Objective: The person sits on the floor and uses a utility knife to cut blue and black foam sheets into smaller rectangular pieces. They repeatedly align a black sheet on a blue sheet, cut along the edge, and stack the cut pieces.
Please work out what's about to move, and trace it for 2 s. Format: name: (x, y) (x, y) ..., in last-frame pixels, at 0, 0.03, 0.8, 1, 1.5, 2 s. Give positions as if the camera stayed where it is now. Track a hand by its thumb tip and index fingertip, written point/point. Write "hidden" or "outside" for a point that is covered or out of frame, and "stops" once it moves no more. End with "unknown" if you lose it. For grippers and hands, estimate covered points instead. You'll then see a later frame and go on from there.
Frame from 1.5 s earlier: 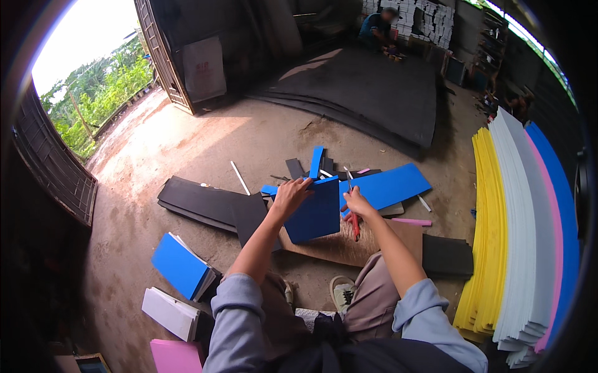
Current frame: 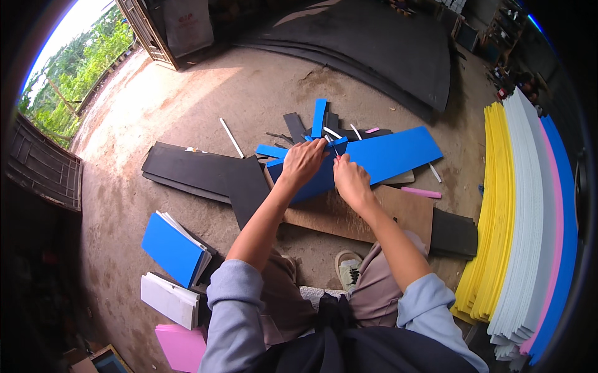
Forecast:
right hand: (335, 160)/(344, 166) (335, 160)/(344, 165) (341, 168)/(347, 171) (340, 169)/(345, 172) (337, 176)/(342, 175) (347, 175)/(351, 175)

